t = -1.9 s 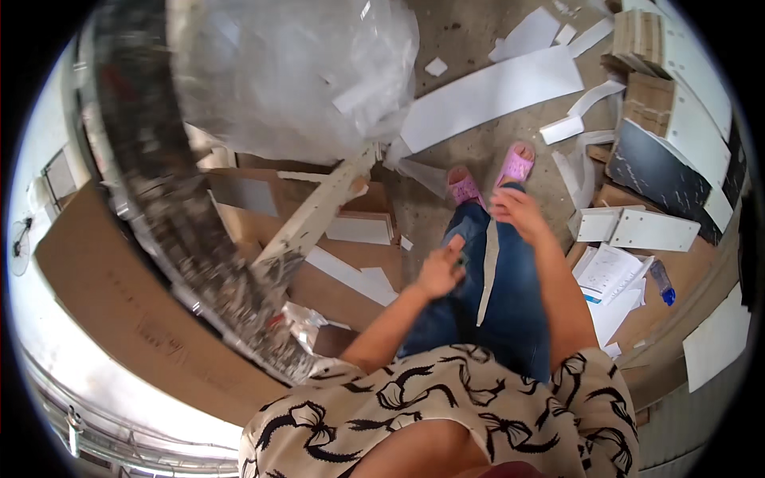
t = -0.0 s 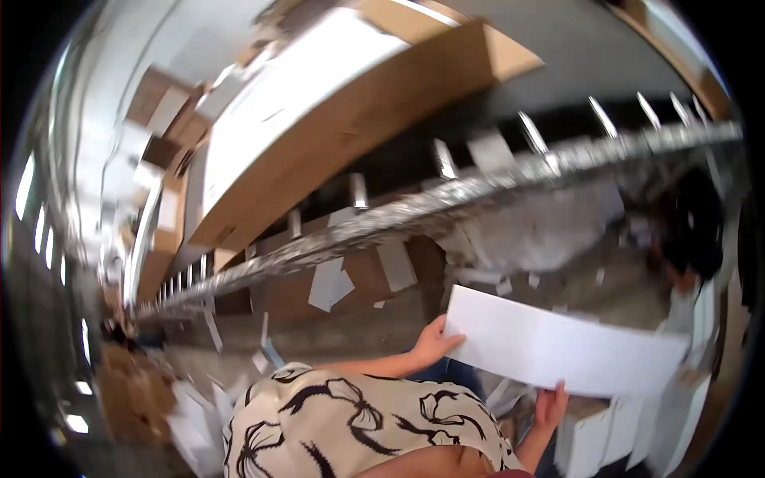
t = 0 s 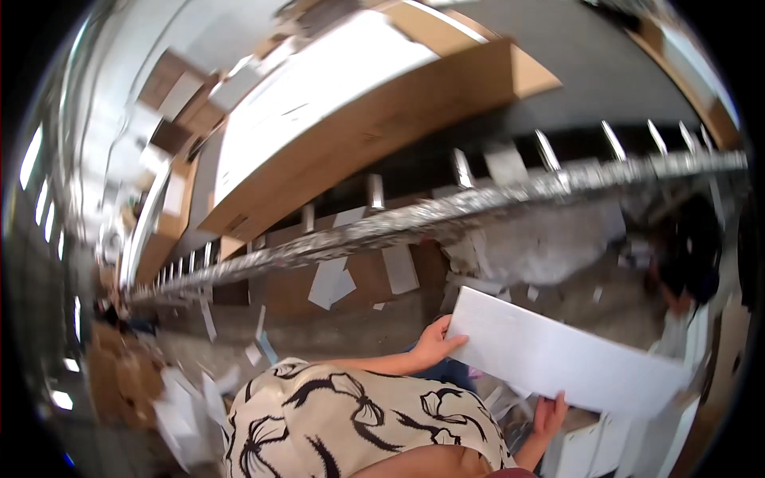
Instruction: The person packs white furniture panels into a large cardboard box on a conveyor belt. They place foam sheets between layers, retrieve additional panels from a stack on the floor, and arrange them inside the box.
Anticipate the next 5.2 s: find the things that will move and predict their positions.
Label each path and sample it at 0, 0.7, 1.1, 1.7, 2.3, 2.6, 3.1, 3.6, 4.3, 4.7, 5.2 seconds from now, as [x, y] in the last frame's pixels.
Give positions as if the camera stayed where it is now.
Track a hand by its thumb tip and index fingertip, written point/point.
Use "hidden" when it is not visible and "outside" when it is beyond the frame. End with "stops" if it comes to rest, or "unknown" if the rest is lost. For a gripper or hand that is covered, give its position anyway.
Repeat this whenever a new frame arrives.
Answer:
long white foam sheet: [564, 358] [362, 129] [268, 141] [277, 135] [289, 100] [289, 100] [289, 100] [289, 100] hidden hidden hidden
left hand: [461, 337]/[456, 316] [223, 207]/[216, 190] [213, 192]/[211, 192] [247, 180]/[241, 162] [246, 150]/[242, 132] [374, 112]/[378, 97] [565, 401]/[577, 395] [506, 288]/[507, 278] [596, 292]/[597, 284] [639, 344]/[640, 336] [661, 358]/[660, 356]
right hand: [561, 391]/[565, 378] [662, 93]/[665, 87] [443, 13]/[457, 3] [431, 76]/[445, 67] [501, 202]/[507, 198] [487, 412]/[493, 414] [557, 403]/[560, 399] [510, 431]/[513, 430] [506, 427]/[498, 428] [614, 404]/[609, 400] [649, 365]/[647, 359]

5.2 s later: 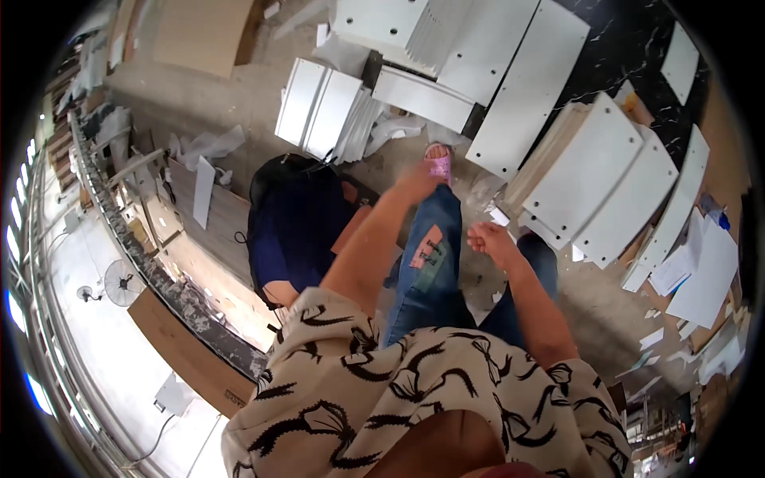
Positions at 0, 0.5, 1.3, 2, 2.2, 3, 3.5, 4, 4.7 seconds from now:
long white drilled panels: [530, 86] [530, 86] [518, 91] [513, 88] [506, 90] [517, 92] [514, 123] [605, 195] [243, 431]
left hand: [444, 181]/[441, 171] [432, 109]/[450, 88] [450, 100]/[448, 89] [467, 89]/[465, 95] [473, 76]/[463, 88] [473, 101]/[467, 104] [482, 149]/[476, 142] [547, 234]/[565, 209] outside/[213, 450]
right hand: [479, 229]/[475, 231] [512, 168]/[502, 170] [499, 118]/[488, 116] [515, 97]/[522, 109] [516, 98]/[529, 111] [529, 111]/[530, 122] [500, 195]/[506, 189] [587, 364]/[611, 326] outside/[371, 470]

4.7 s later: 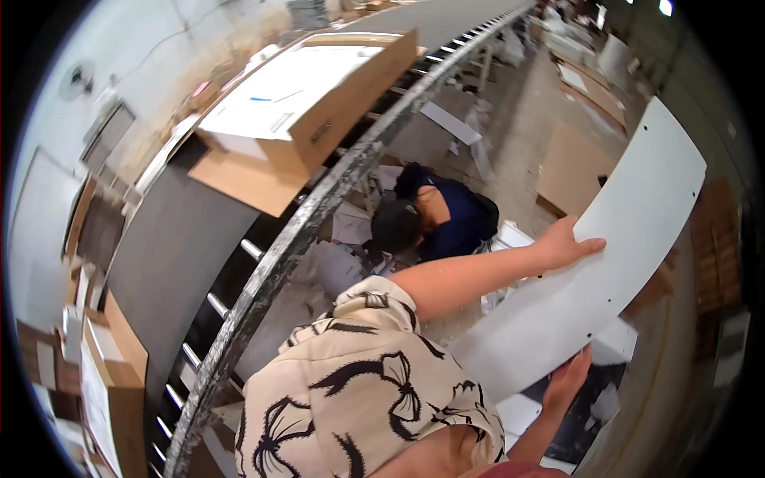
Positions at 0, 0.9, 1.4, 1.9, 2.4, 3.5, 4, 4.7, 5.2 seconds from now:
long white drilled panels: [592, 275] [297, 104] [313, 93] [320, 98] [313, 101] [320, 109] [289, 115] stops
white panel with corner holes: [517, 404] [517, 404] [517, 404] [517, 404] [517, 404] [517, 404] [517, 404] [511, 384] [507, 380]
white panel with corner holes: [500, 433] [500, 433] [500, 433] [500, 433] [500, 433] [500, 433] [500, 433] [489, 422] [477, 426]
left hand: [599, 242]/[587, 233] [218, 141]/[226, 140] [241, 106]/[249, 108] [253, 104]/[264, 115] [274, 121]/[266, 137] [303, 138]/[303, 126] [383, 137]/[387, 137] [482, 359]/[489, 353] [483, 357]/[485, 348]
right hand: [582, 355]/[579, 337] [351, 51]/[348, 65] [357, 71]/[359, 84] [362, 79]/[367, 87] [316, 81]/[323, 77] [401, 154]/[403, 146] [430, 350]/[432, 354] [462, 421]/[451, 440] [449, 422]/[439, 439]

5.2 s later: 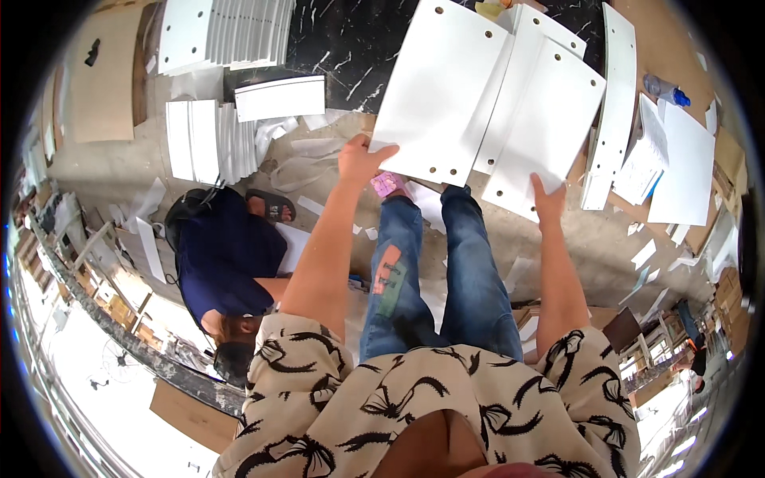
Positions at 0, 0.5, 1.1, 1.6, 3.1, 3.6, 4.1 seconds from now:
white panel with corner holes: [440, 93] [462, 185] [216, 474] outside [293, 458] [289, 452] [289, 441]
white panel with corner holes: [546, 129] [570, 184] outside outside [293, 468] [287, 461] hidden
left hand: [398, 152]/[378, 145] [450, 249]/[443, 232] outside outside [319, 465]/[314, 462] [318, 464]/[305, 462] [302, 458]/[311, 458]
right hand: [536, 175]/[562, 178] [561, 219]/[550, 214] [220, 467]/[208, 426] outside/[231, 475] [253, 438]/[238, 428] [250, 438]/[239, 425] [248, 429]/[238, 423]

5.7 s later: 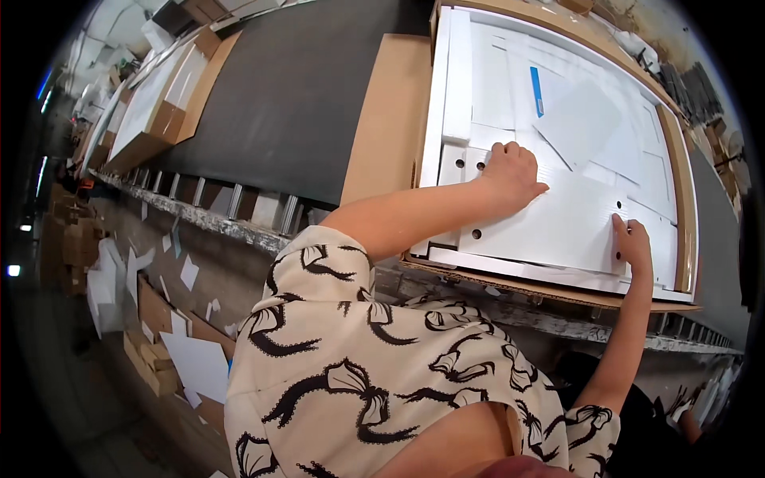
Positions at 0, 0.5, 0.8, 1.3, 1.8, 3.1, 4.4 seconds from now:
white panel with corner holes: [550, 219] [528, 205] [540, 212] [489, 196] stops
small white grooved panels: hidden hidden hidden [520, 430] [520, 430] [521, 430] [610, 439]
left hand: [541, 191]/[519, 166] [497, 169]/[483, 149] [505, 190]/[508, 149] [623, 244]/[636, 232] [525, 427]/[529, 424] [524, 409]/[525, 405] [596, 422]/[609, 401]
right hand: [615, 216]/[623, 233] [592, 222]/[609, 235] [598, 236]/[614, 231] [486, 400]/[487, 401] [443, 431]/[440, 432] [497, 440]/[492, 445] [590, 462]/[598, 450]

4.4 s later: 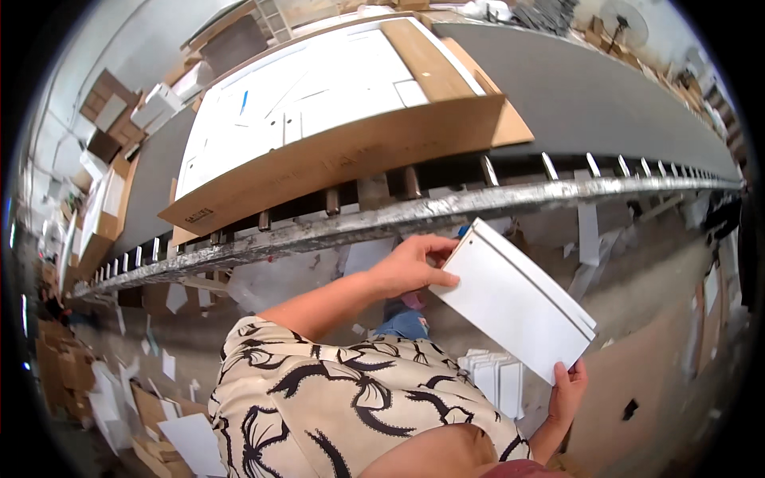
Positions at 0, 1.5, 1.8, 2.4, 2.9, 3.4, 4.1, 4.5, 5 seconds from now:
small white grooved panels: [514, 299] [356, 126] hidden hidden hidden hidden hidden hidden hidden
left hand: [454, 282]/[464, 252] [326, 124]/[315, 116] [322, 160]/[315, 152] [337, 375]/[335, 374] [340, 363]/[340, 364] [362, 315]/[364, 316] [343, 286]/[347, 285] stops
right hand: [558, 365]/[568, 346] [470, 119]/[472, 126] [488, 243]/[488, 248] [402, 320]/[406, 317] [333, 271]/[338, 270] [330, 252]/[330, 250] [315, 264]/[316, 255] [318, 267]/[316, 256] [326, 275]/[315, 266]

